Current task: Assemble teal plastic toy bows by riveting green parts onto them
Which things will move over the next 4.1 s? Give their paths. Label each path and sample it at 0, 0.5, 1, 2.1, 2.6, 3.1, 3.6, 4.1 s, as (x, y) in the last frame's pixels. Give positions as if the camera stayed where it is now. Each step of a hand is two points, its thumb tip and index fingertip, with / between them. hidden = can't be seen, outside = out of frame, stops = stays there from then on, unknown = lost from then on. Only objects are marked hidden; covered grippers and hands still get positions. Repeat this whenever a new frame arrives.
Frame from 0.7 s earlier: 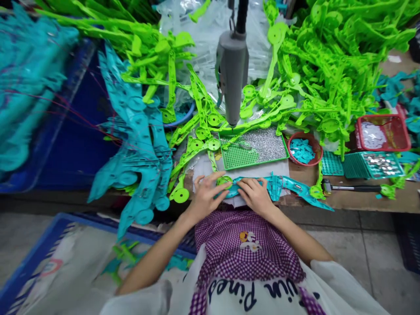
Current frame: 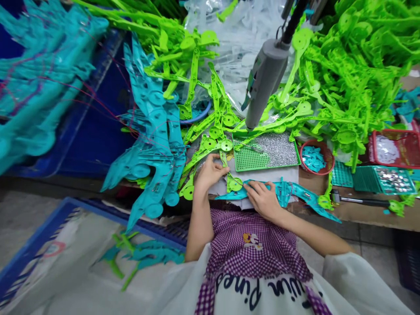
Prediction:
green plastic bow limb: (219, 94) (219, 94) (219, 94) (219, 94) (219, 93) (223, 94) (249, 159) (250, 168)
left hand: (230, 169)/(221, 159) (222, 152)/(222, 159) (223, 156)/(224, 156) (210, 156)/(211, 145) (209, 154)/(213, 147) (209, 155)/(213, 148) (214, 150)/(217, 140) (203, 141)/(209, 140)
right hand: (249, 193)/(243, 186) (250, 192)/(243, 188) (229, 161)/(219, 155) (239, 164)/(234, 159) (223, 112)/(220, 112) (223, 120)/(228, 122) (252, 180)/(259, 180) (261, 179)/(257, 177)

